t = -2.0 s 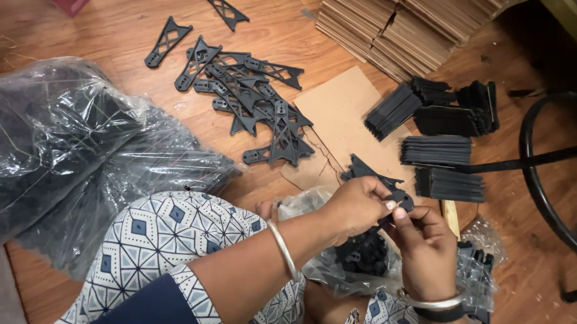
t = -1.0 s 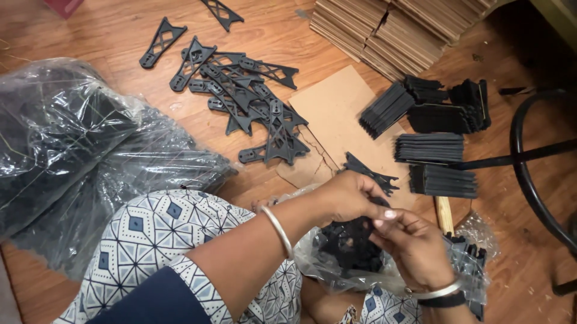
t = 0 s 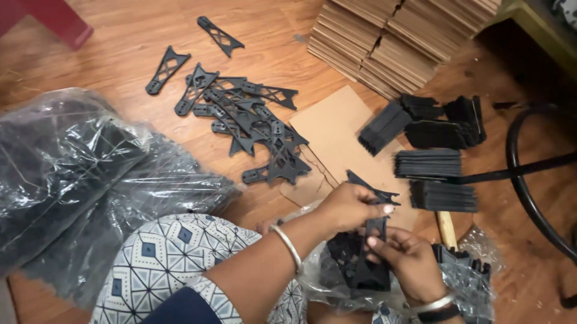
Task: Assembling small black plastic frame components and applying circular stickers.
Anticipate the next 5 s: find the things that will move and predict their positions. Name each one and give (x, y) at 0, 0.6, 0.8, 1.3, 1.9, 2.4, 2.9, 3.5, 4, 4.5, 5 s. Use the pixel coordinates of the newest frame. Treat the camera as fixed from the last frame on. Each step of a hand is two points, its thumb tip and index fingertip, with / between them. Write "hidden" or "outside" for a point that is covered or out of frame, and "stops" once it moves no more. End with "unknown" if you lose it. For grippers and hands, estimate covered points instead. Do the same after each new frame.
black plastic lattice frame arm: (374, 250) (337, 173) (280, 138) hidden hidden hidden hidden hidden hidden hidden hidden
black plastic lattice frame arm: (371, 189) (371, 189) (371, 189) (370, 191) (368, 199) (368, 222) (367, 221) (359, 223) (358, 226) (336, 234) (363, 221)
small round black cap: hidden hidden hidden hidden hidden (427, 183) (396, 190) (396, 196) (400, 200) (395, 197) (391, 195)
left hand: (390, 210)/(382, 214) (330, 140)/(332, 143) (259, 86)/(233, 91) (366, 200)/(347, 171) (378, 179)/(386, 174) (380, 207)/(392, 205) (381, 195)/(388, 200) (390, 188)/(387, 204) (396, 197)/(391, 200) (377, 219)/(371, 210) (374, 205)/(371, 196)
right hand: (373, 243)/(368, 235) (412, 229)/(419, 225) (432, 206)/(446, 199) (399, 202)/(397, 186) (366, 266)/(371, 253) (435, 189)/(431, 173) (407, 193)/(401, 181) (412, 195)/(402, 185) (407, 199)/(399, 187) (386, 212)/(382, 205) (408, 197)/(403, 197)

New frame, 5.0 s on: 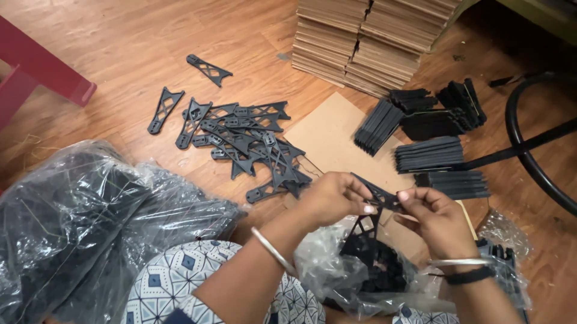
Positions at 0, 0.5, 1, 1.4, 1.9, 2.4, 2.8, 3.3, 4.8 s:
black plastic lattice frame arm: (364, 229) (366, 223) (357, 225) (357, 228) (355, 234) (353, 232) (353, 231) (360, 239) (367, 221)
small round black cap: (386, 200) (382, 195) (384, 195) (382, 196) (382, 200) (384, 202) hidden hidden (373, 183)
left hand: (370, 213)/(366, 203) (371, 196)/(373, 188) (371, 202)/(375, 198) (372, 210)/(371, 201) (376, 212)/(375, 200) (376, 213)/(380, 204) (384, 207)/(381, 202) (387, 208)/(382, 204) (379, 185)/(376, 184)
right hand: (404, 198)/(400, 199) (389, 205)/(395, 187) (404, 192)/(398, 180) (396, 194)/(388, 184) (395, 195)/(384, 188) (397, 202)/(390, 191) (390, 202)/(385, 192) (396, 193)/(393, 197) (389, 196)/(385, 188)

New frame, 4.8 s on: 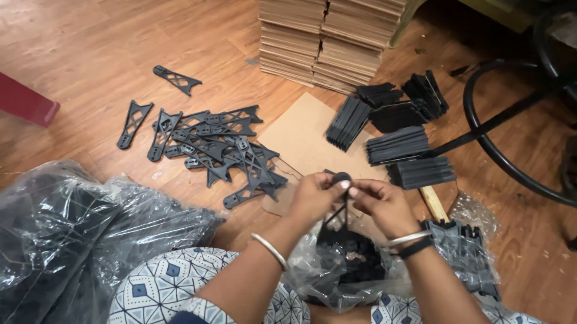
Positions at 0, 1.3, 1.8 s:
black plastic lattice frame arm: (337, 216) (191, 151) (191, 151)
black plastic lattice frame arm: hidden (298, 220) (302, 245)
left hand: (347, 180)/(344, 180) (319, 190)/(320, 180) (321, 220)/(319, 208)
right hand: (357, 189)/(354, 182) (351, 252)/(349, 239) (371, 206)/(370, 198)

